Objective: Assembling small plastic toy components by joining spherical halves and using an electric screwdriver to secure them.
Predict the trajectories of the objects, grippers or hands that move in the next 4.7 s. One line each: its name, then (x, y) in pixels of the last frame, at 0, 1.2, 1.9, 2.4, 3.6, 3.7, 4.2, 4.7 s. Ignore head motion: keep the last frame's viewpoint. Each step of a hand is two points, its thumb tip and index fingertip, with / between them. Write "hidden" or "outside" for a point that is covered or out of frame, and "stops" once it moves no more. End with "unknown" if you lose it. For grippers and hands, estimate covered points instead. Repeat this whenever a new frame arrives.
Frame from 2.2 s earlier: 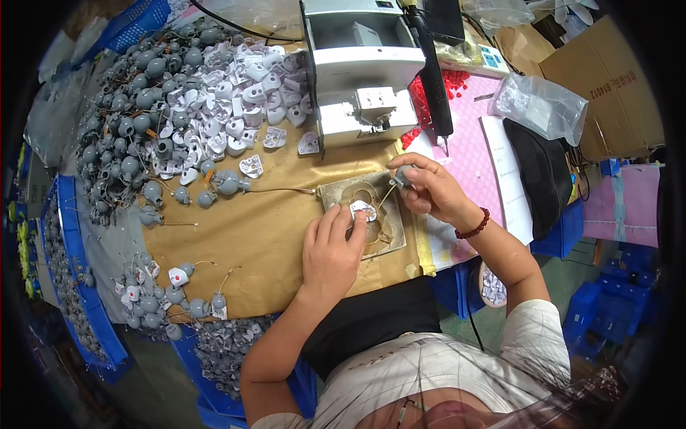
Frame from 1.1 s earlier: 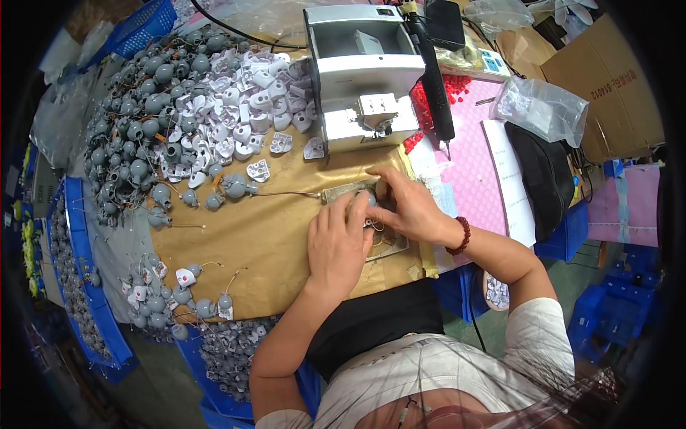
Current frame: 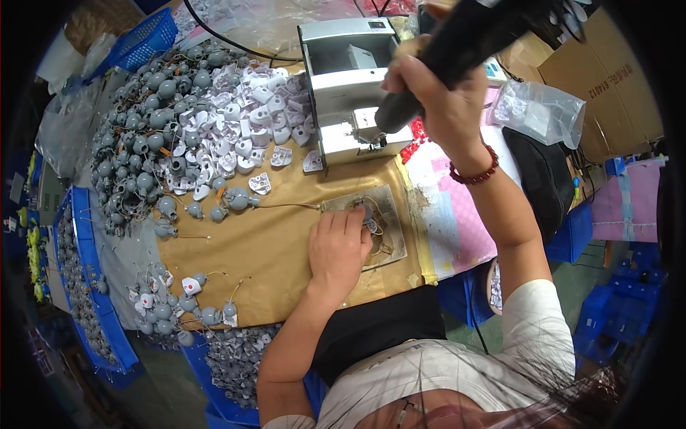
black electric screwdriver: (452, 54) (443, 155) (447, 218) (459, 88) (427, 86) stops
gray wired ball toy part: (368, 214) hidden (365, 220) (366, 210) (223, 262) (175, 280) hidden hidden
white plastic toy shell: (371, 226) hidden hidden (367, 226) (234, 271) (185, 291) hidden hidden
left hand: (363, 232)/(362, 212) (361, 231)/(361, 212) (364, 231)/(362, 212) (365, 231)/(357, 209) (232, 280)/(213, 260) (183, 296)/(167, 280) (275, 205)/(272, 186) (310, 247)/(309, 239)
right hand: (394, 63)/(414, 48) (359, 216)/(364, 193) (372, 233)/(371, 197) (436, 101)/(445, 83) (413, 162)/(410, 152) (425, 155)/(420, 142) (425, 150)/(417, 140) (417, 155)/(412, 141)

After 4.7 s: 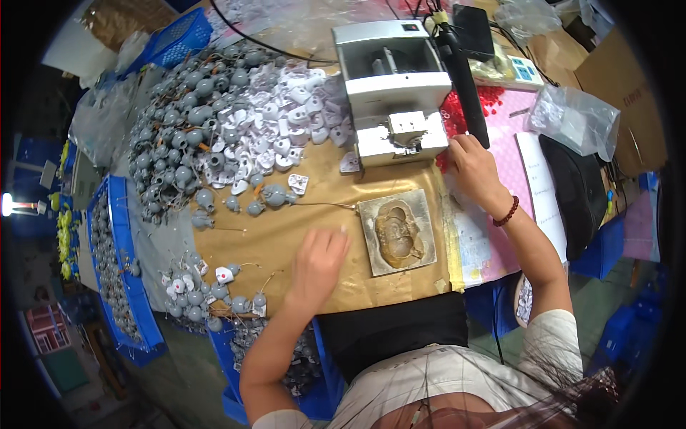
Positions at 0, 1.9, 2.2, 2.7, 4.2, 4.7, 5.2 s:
gray wired ball toy part: (274, 195) (311, 210) (342, 244) (378, 258) (432, 202) (405, 216) (397, 214)
left hand: (343, 246)/(342, 239) (359, 258)/(337, 232) (372, 266)/(338, 222) (393, 267)/(374, 237) (385, 253)/(396, 230) (388, 251)/(395, 235) (395, 238)/(394, 215)
right hand: (452, 160)/(448, 145) (341, 224)/(318, 201) (373, 276)/(334, 259) (415, 241)/(399, 227) (430, 193)/(426, 191) (406, 231)/(409, 214) (397, 227)/(401, 192)

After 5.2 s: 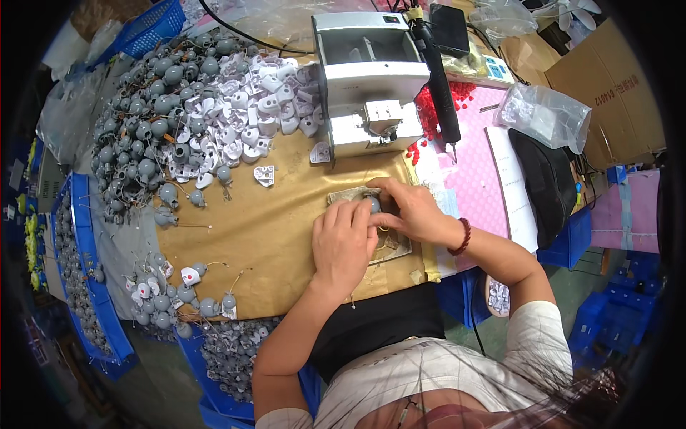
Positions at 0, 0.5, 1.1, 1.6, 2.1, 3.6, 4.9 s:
black electric screwdriver: (438, 86) (450, 69) (409, 40) (441, 126) (452, 143) (443, 82) (443, 82)
gray wired ball toy part: (371, 205) (372, 204) (372, 205) hidden hidden (374, 214) (334, 231)
left hand: (368, 229)/(368, 205) (369, 227)/(368, 207) (369, 227)/(367, 208) (367, 227)/(367, 207) (368, 227)/(367, 207) (368, 231)/(362, 213) (330, 250)/(317, 229)
right hand: (371, 218)/(374, 182) (440, 88)/(458, 61) (362, 45)/(382, 27) (365, 186)/(375, 145) (369, 205)/(381, 163) (422, 147)/(421, 129) (397, 158)/(388, 168)

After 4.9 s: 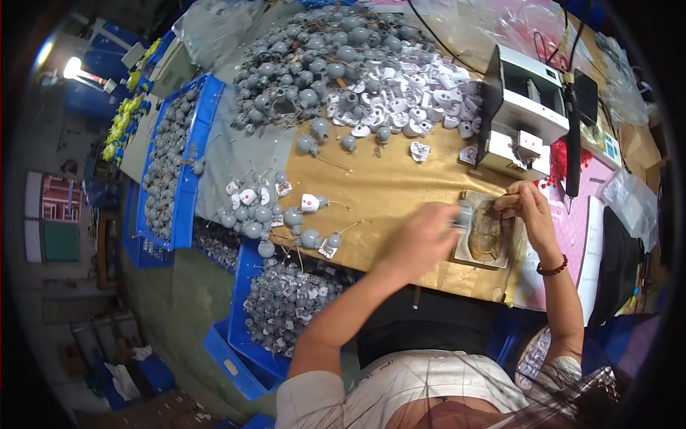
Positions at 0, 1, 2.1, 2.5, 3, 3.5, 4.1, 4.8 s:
white plastic toy shell: (420, 152) (418, 164) (488, 223) (492, 224) (492, 224) (492, 224) (492, 224) (485, 223)
gray wired ball toy part: hidden hidden hidden hidden (362, 56) (466, 109) (454, 239) (458, 265)
left hand: (451, 233)/(450, 211) (416, 180)/(416, 172) (398, 139)/(396, 125) (364, 97)/(370, 83) (363, 67)/(361, 49) (462, 125)/(465, 95) (464, 249)/(468, 217) (456, 277)/(462, 251)
right hand: (525, 187)/(514, 193) (534, 207)/(536, 200) (496, 237)/(497, 224) (528, 204)/(528, 196) (554, 196)/(554, 187) (495, 155)/(472, 156) (501, 225)/(494, 207) (494, 245)/(489, 228)

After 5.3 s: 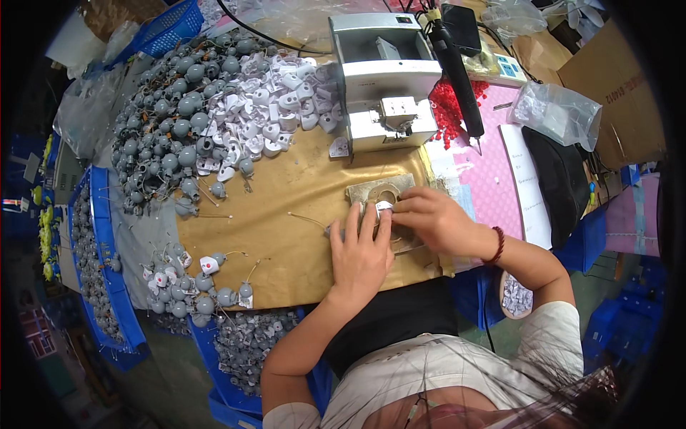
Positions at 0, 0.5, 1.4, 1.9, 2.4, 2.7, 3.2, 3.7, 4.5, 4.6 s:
black electric screwdriver: (458, 80) (458, 80) (458, 80) (458, 80) (470, 58) (518, 57) (413, 59) (455, 123) (466, 189) (462, 164)
gray wired ball toy part: (402, 241) (428, 219) (394, 202) (388, 198) (390, 199) (389, 201) (389, 202) hidden hidden hidden
left hand: (376, 243)/(385, 213) (379, 241)/(385, 214) (379, 240)/(383, 217) (385, 223)/(384, 202) stops
right hand: (417, 228)/(399, 212) (439, 215)/(427, 197) (399, 215)/(387, 189) (396, 203)/(393, 177) (462, 89)/(478, 66) (449, 71)/(477, 14) (377, 100)/(385, 66) (383, 191)/(391, 146) (387, 212)/(393, 159) (391, 197)/(393, 152)

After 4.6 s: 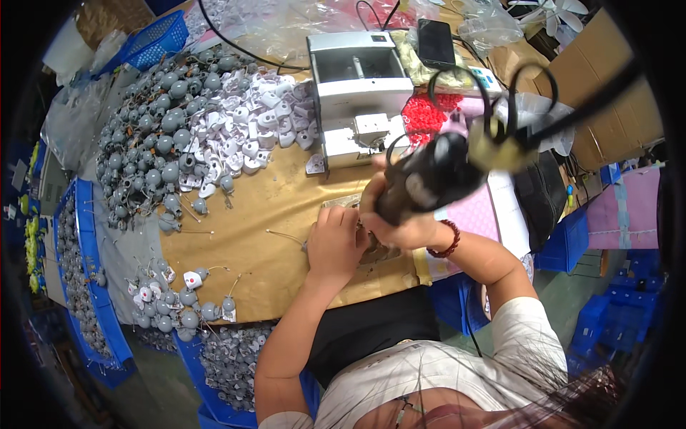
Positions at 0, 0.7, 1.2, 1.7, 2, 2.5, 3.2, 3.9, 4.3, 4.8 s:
black electric screwdriver: (431, 178) (462, 94) stops
white plastic toy shell: hidden (360, 234) (364, 229) (188, 285) hidden hidden hidden hidden hidden hidden
gray wired ball toy part: hidden (365, 221) (366, 216) (179, 278) hidden hidden hidden hidden hidden hidden
white plastic toy shell: (315, 164) (315, 164) (315, 164) (315, 164) (315, 164) (312, 177) (358, 224) stops
gray wired ball toy part: hidden hidden hidden hidden hidden hidden hidden (193, 153) (261, 223) (293, 217)
left hand: (361, 233)/(356, 216) (359, 237)/(354, 220) (364, 235)/(358, 218) (188, 297)/(169, 277) (196, 258)/(188, 242) (312, 184)/(304, 174) (351, 237)/(343, 208) (204, 158)/(191, 140) (333, 247)/(332, 228) (299, 217)/(294, 202)
right hand: (365, 211)/(365, 169) (379, 206)/(373, 198) (361, 177)/(358, 180) (411, 165)/(405, 166) (437, 158)/(432, 149) (433, 155)/(429, 148) (371, 230)/(370, 222) (369, 218)/(362, 199) (307, 193)/(295, 192) (345, 220)/(321, 210)

